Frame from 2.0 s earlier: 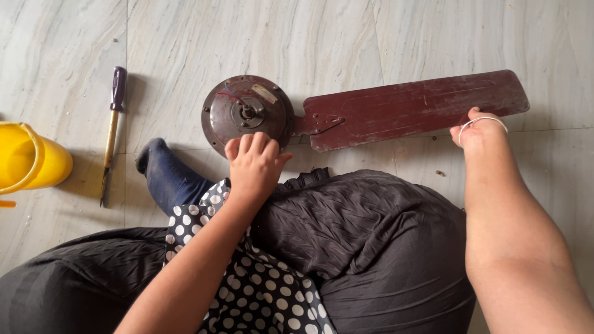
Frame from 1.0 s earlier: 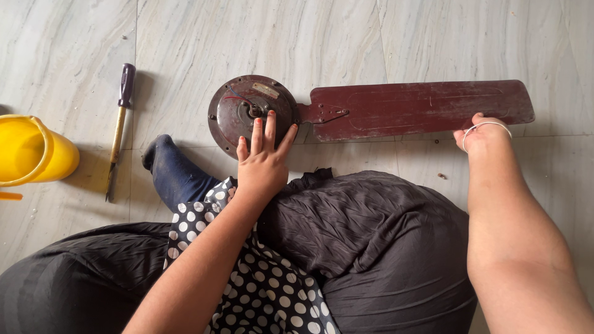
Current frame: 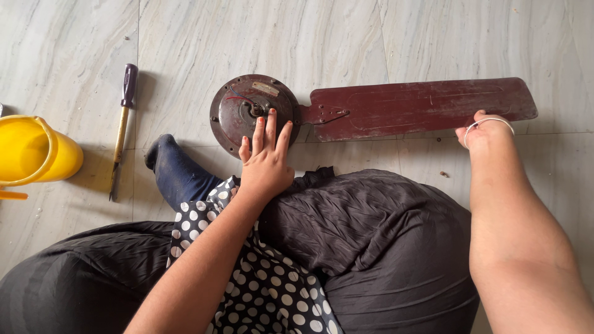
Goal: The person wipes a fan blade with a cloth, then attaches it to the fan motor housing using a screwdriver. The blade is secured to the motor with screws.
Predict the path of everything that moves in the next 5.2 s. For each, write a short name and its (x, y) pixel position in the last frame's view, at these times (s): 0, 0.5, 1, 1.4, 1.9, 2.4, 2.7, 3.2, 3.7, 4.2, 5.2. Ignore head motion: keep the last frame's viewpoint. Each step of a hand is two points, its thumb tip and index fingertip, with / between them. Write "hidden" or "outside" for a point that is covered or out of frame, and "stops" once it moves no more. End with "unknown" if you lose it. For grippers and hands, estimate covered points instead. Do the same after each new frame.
maroon fan blade: (422, 109) (422, 107) (418, 108) (401, 107) (384, 109) stops
round maroon fan motor housing: (254, 115) (255, 115) (254, 116) (250, 117) (248, 117) (244, 118) stops
left hand: (283, 169)/(288, 123) (284, 164)/(295, 126) (285, 150)/(294, 124) (284, 149)/(289, 122) (282, 149)/(287, 120) (278, 146)/(284, 121) (276, 148)/(284, 120) (277, 150)/(285, 122) (275, 151)/(284, 122) (275, 149)/(281, 122) (281, 65)/(284, 58)
right hand: (485, 117)/(481, 115) (484, 117)/(483, 111) (467, 115)/(465, 113) (448, 112)/(448, 117) (440, 107)/(447, 117) (483, 120)/(483, 118) (468, 168)/(467, 165) (436, 169)/(437, 165) (435, 141)/(437, 143) (316, 108)/(318, 110) (329, 86)/(328, 88)

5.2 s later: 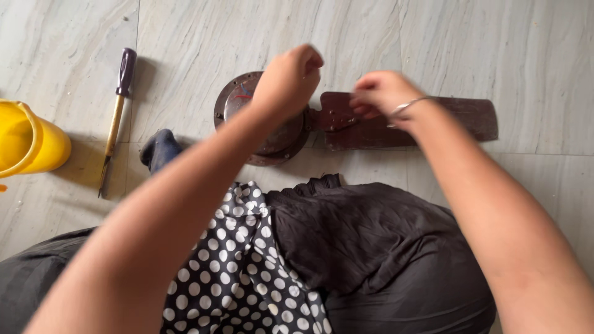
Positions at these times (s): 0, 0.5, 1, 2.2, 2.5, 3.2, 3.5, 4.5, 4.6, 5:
maroon fan blade: (401, 132) (401, 132) (401, 132) (401, 132) (413, 133) (454, 65) (450, 63) (446, 80) stops
round maroon fan motor housing: (265, 125) (271, 125) (274, 119) (303, 127) stops
left hand: (313, 70)/(317, 63) (288, 86)/(288, 83) (283, 80)/(285, 81) (347, 85)/(334, 94) (381, 102)/(373, 113) (374, 77)/(383, 85) (383, 80)/(391, 85) (383, 89)/(392, 95) stops
right hand: (357, 96)/(355, 96) (421, 106)/(420, 111) (385, 94)/(389, 94) (396, 91)/(397, 92) (408, 90)/(407, 93) (394, 99)/(394, 102) (371, 114)/(373, 117) (347, 138)/(350, 136) (348, 136)/(350, 135) (352, 142)/(355, 138)

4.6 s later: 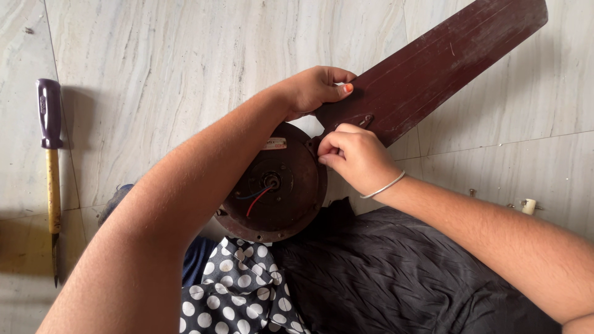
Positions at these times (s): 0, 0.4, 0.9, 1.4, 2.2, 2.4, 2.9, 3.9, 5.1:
maroon fan blade: (432, 74) (433, 76) (436, 80) (435, 82) (435, 84) (434, 68) (439, 97) (420, 81) (402, 86)
small metal screw: (471, 192) (471, 192) (471, 192) (471, 192) (471, 192) (471, 192) (471, 192) (345, 164) (313, 176)
left hand: (353, 87)/(364, 91) (354, 91)/(365, 93) (357, 94)/(367, 96) (356, 94)/(367, 99) (356, 97)/(367, 99) (355, 96)/(366, 98) (346, 104)/(354, 105) (355, 96)/(366, 97) (351, 96)/(358, 101)
right hand: (321, 158)/(324, 156) (328, 165)/(331, 160) (324, 165)/(328, 159) (331, 163)/(324, 163) (331, 169)/(331, 160) (394, 108)/(398, 102) (492, 134)/(494, 137) (358, 165)/(353, 156) (316, 177)/(322, 170)

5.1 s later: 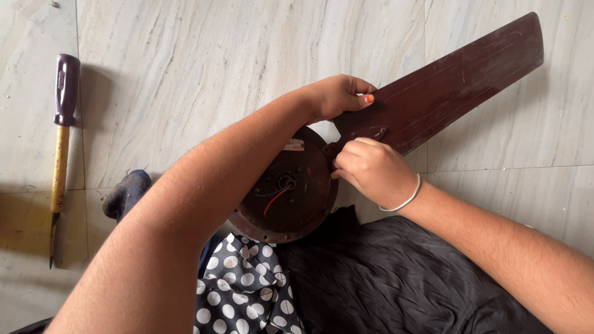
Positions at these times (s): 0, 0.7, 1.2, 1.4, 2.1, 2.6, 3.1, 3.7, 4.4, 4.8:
maroon fan blade: (438, 93) (433, 91) (436, 92) (437, 92) (435, 88) (428, 83) (422, 82) (427, 81) (437, 79) (426, 109)
small metal screw: (334, 173) (334, 169) (335, 169) (333, 169) (333, 168) (333, 167) (331, 164) (327, 160) stops
left hand: (374, 98)/(379, 105) (373, 97)/(378, 103) (374, 100)/(377, 105) (374, 101)/(379, 103) (373, 96)/(374, 97) (368, 94)/(371, 97) (366, 90)/(367, 91) (368, 86)/(364, 84) (364, 95)/(357, 86) (333, 39)/(324, 42)
right hand: (334, 174)/(341, 168) (339, 172)/(339, 165) (339, 179)/(345, 166) (338, 176)/(338, 169) (336, 174)/(337, 166) (334, 180)/(340, 162) (332, 168)/(336, 161) (341, 157)/(348, 150) (349, 144)/(352, 139) (356, 138)/(357, 134)

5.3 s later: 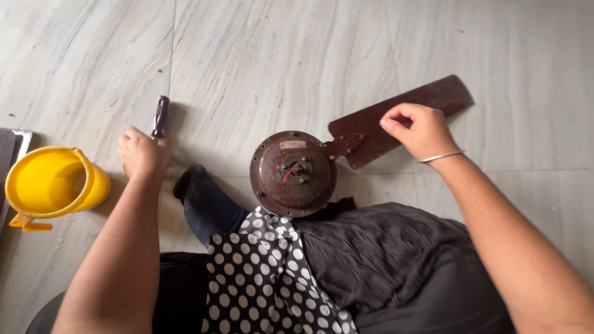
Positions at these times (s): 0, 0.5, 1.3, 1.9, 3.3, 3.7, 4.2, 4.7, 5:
screwdriver with purple handle and yellow shaft: (156, 139) (194, 152) (246, 115) (406, 121) (360, 134) (349, 129) stops
left hand: (166, 142)/(136, 135) (201, 138)/(181, 142) (256, 110)/(260, 107) (363, 142)/(352, 104) (297, 180)/(272, 137) stops
right hand: (384, 122)/(386, 121) (380, 135)/(378, 137) (382, 125)/(378, 96) (577, 58)/(524, 82) (449, 56)/(432, 92) (418, 40)/(410, 77) (428, 37)/(420, 77) (417, 40)/(409, 76) (392, 53)/(388, 64)

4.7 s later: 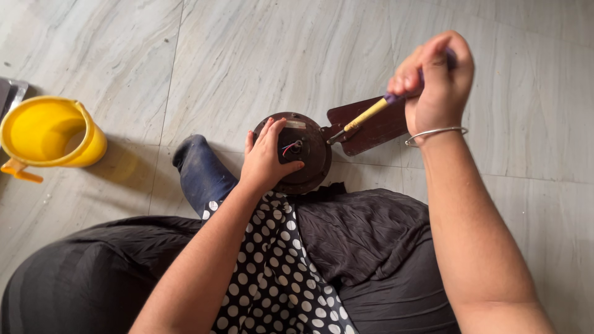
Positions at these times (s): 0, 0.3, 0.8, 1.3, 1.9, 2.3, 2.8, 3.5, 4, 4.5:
right hand: (443, 38)/(427, 73) (419, 48)/(411, 59) (389, 83)/(415, 83) (401, 106)/(426, 98) (390, 99)/(403, 76) (385, 101)/(413, 93) (385, 108)/(420, 88) (402, 114)/(427, 96) (392, 117)/(411, 100) (396, 116)/(399, 87)

